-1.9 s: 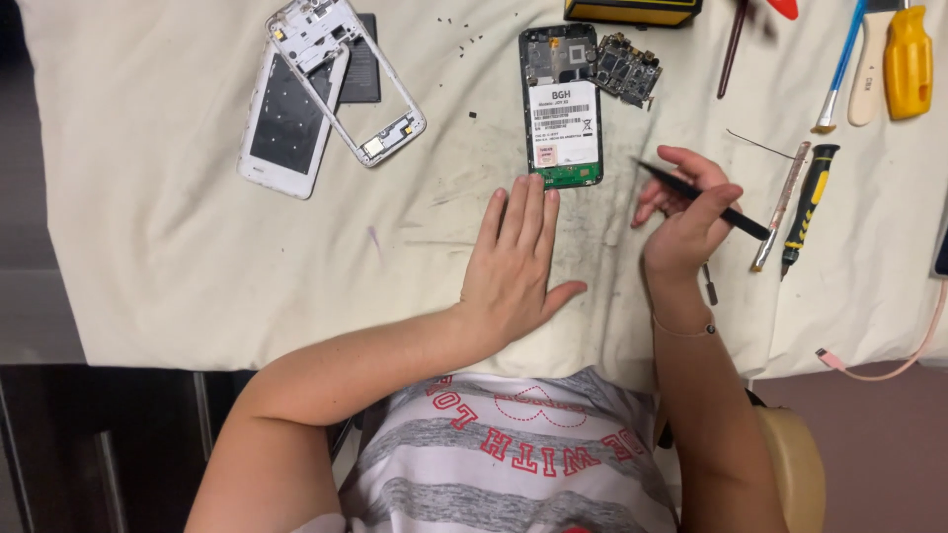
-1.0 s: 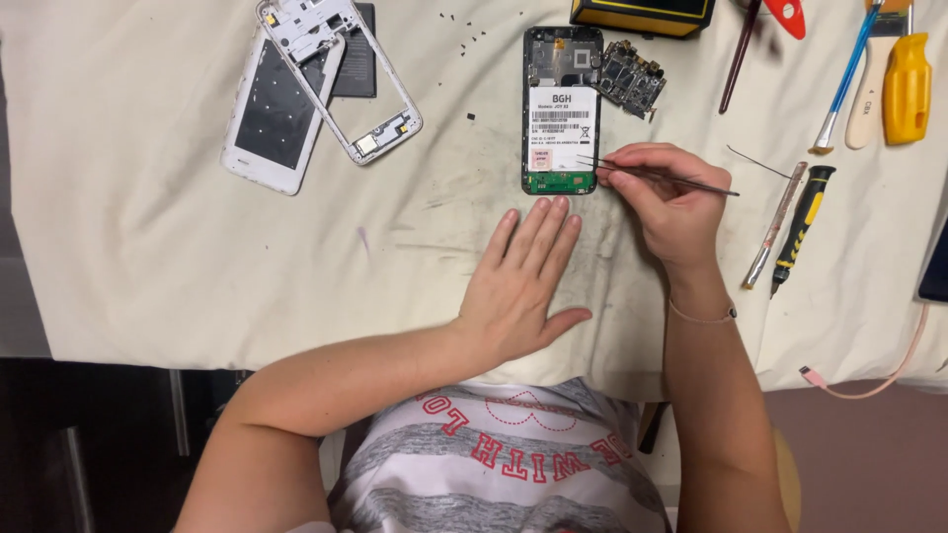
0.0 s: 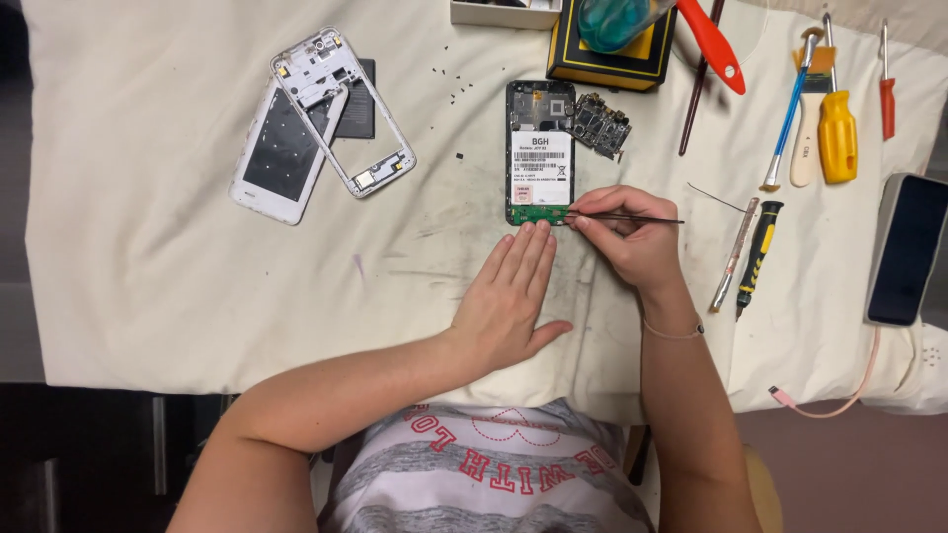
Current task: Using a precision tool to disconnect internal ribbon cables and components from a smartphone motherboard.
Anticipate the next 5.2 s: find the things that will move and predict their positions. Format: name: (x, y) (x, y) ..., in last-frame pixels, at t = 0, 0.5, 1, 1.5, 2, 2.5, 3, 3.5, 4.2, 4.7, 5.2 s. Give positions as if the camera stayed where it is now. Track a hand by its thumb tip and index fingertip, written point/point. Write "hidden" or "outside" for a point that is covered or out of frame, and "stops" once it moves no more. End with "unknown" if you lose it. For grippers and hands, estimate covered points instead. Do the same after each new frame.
black tweezers: (622, 218) (618, 222) (608, 225) (600, 227) (599, 230) (595, 229) (593, 235) (601, 239) (605, 238) (596, 235) (591, 233)
right hand: (573, 218)/(580, 209) (570, 220)/(578, 213) (563, 221)/(570, 214) (558, 221)/(563, 216) (554, 222)/(561, 217) (547, 225)/(555, 218) (550, 229)/(555, 221) (553, 230)/(560, 221) (555, 229)/(564, 218) (554, 225)/(563, 216) (545, 223)/(556, 213)

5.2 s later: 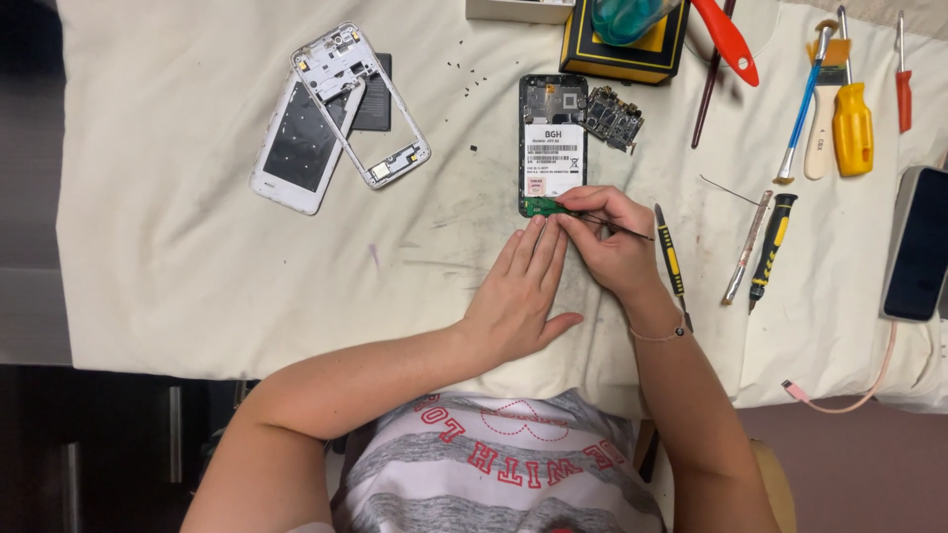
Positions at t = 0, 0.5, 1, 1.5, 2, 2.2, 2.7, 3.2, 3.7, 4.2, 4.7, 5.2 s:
black tweezers: (603, 222) (597, 225) (649, 219) (679, 207) (724, 197) (733, 202) (733, 225) (741, 236) stops
small brush with clear pinkish handle: (747, 247) (747, 247) (747, 247) (747, 247) (747, 247) (747, 247) (747, 247) (747, 247) (747, 247) (757, 247) (826, 270) (649, 164)
black phone chassis with white BGH label: (552, 145) (552, 145) (552, 145) (552, 145) (552, 145) (552, 145) (552, 145) (539, 188) stops
dark phone motherboard: (613, 118) (613, 118) (613, 118) (613, 118) (613, 118) (613, 118) (613, 118) (608, 163) (599, 156) (602, 158) (598, 156) (595, 148)
left hand: (584, 320)/(564, 233) (582, 320)/(564, 234) (584, 319)/(564, 233) (578, 309)/(564, 232) (576, 286)/(556, 197) (576, 287)/(557, 199) (580, 302)/(553, 205) (547, 322)/(535, 242) (565, 339)/(543, 242) (546, 316)/(543, 233) (578, 180)/(581, 125) (582, 169)/(576, 122)
right hand: (557, 214)/(567, 204) (549, 218)/(559, 212) (601, 219)/(612, 212) (629, 199)/(646, 192) (706, 205)/(723, 201) (714, 209)/(733, 201) (716, 232)/(744, 222) (747, 241)/(772, 236) (764, 268)/(785, 265) (762, 272)/(752, 264) (792, 237)/(805, 250) (634, 155)/(633, 149)

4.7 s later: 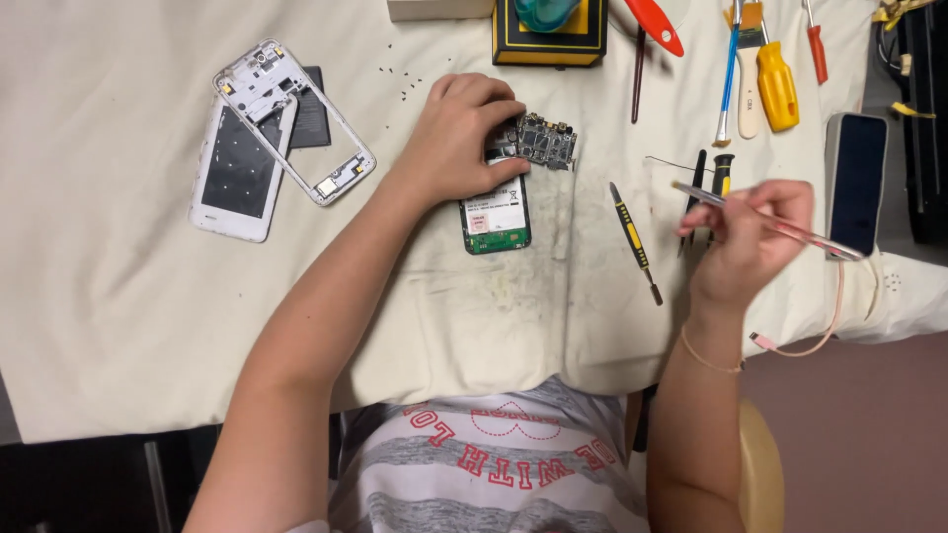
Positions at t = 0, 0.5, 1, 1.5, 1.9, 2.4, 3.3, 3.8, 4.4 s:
small brush with clear pinkish handle: (767, 222) (589, 141) (562, 147) (553, 147) (569, 145) (573, 142) (585, 136) (578, 153) (582, 145)
right hand: (735, 195)/(749, 206) (579, 137)/(576, 130) (554, 151)/(544, 140) (542, 150)/(535, 141) (556, 144)/(550, 134) (562, 145)/(554, 136) (571, 141)/(560, 132) (564, 162)/(554, 154) (568, 149)/(559, 142)

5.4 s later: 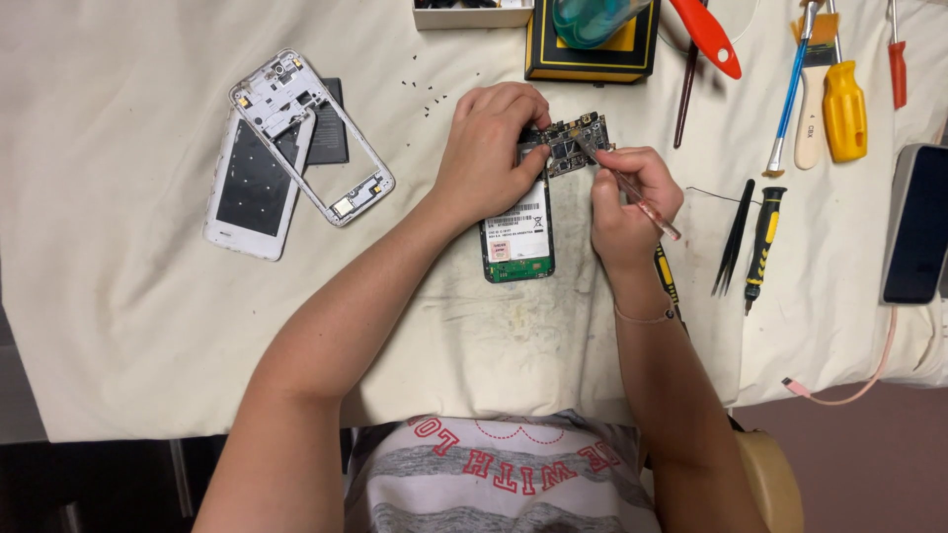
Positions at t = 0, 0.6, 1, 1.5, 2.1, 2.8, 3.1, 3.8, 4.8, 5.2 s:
small brush with clear pinkish handle: (628, 188) (614, 208) (630, 201) (634, 202) (630, 191) (616, 183) (628, 183) (625, 176) (639, 176) (642, 181)
left hand: (546, 151)/(542, 129) (545, 151)/(542, 131) (543, 151)/(541, 131) (543, 151)/(543, 130) (545, 152)/(544, 132) (549, 148)/(557, 124) (547, 149)/(555, 125) (547, 149)/(556, 125) (562, 169)/(572, 138) (556, 176)/(571, 140)
right hand: (609, 171)/(601, 160) (595, 196)/(580, 190) (610, 190)/(598, 181) (614, 187)/(604, 183) (614, 178)/(604, 168) (589, 160)/(583, 150) (612, 161)/(601, 152) (610, 158)/(597, 151) (625, 162)/(616, 152) (626, 167)/(617, 157)

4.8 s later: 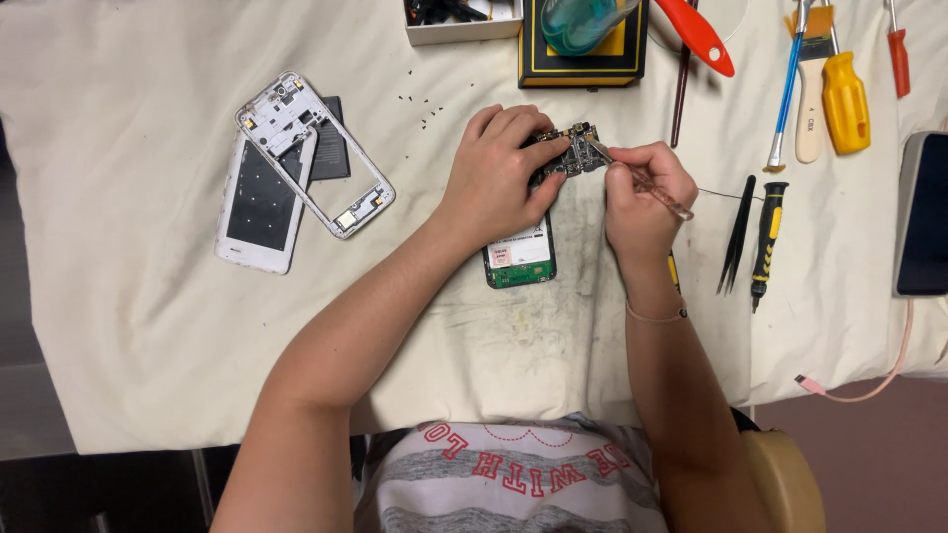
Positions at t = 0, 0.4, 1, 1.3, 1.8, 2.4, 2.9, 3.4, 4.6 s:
small brush with clear pinkish handle: (638, 178) (641, 182) (634, 186) (634, 191) (642, 190) (656, 189) (654, 194) (646, 204) (627, 211)
left hand: (561, 175)/(569, 143) (555, 182)/(569, 145) (556, 184)/(566, 148) (556, 181)/(563, 149) (555, 181)/(564, 149) (555, 181)/(564, 149) (554, 180)/(563, 148) (555, 179)/(562, 148) (544, 186)/(563, 120)
right hand: (624, 165)/(615, 155) (625, 169)/(616, 160) (616, 171)/(604, 162) (617, 176)/(605, 165) (621, 180)/(612, 172) (636, 174)/(632, 163) (639, 173)/(628, 170) (626, 186)/(614, 182) (601, 187)/(589, 183)

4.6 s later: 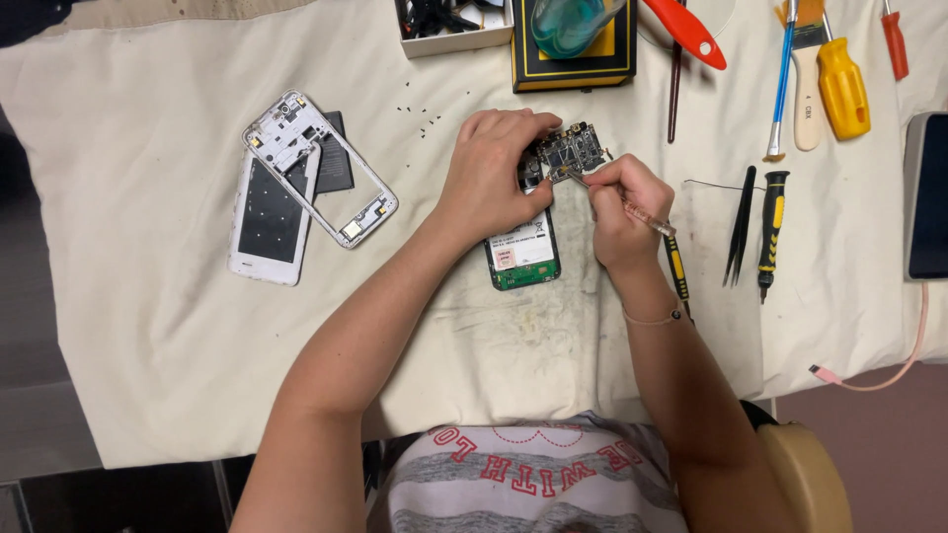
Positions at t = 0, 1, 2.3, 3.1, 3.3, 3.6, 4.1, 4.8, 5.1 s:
small brush with clear pinkish handle: (627, 207) (571, 144) (538, 154) (540, 157) (541, 162) (541, 166) (542, 163) (556, 157) (554, 158)
dark phone motherboard: (570, 152) hidden (552, 147) stops
left hand: (543, 187)/(557, 121) (494, 244)/(461, 151) (502, 246)/(466, 141) (502, 244)/(475, 142) stops
right hand: (599, 185)/(586, 182) (541, 134)/(533, 143) (505, 140)/(507, 144) (503, 146)/(504, 162) (508, 150)/(510, 167) (510, 150)/(508, 171) (522, 154)/(512, 178) (532, 147)/(527, 178) (524, 146)/(523, 168)

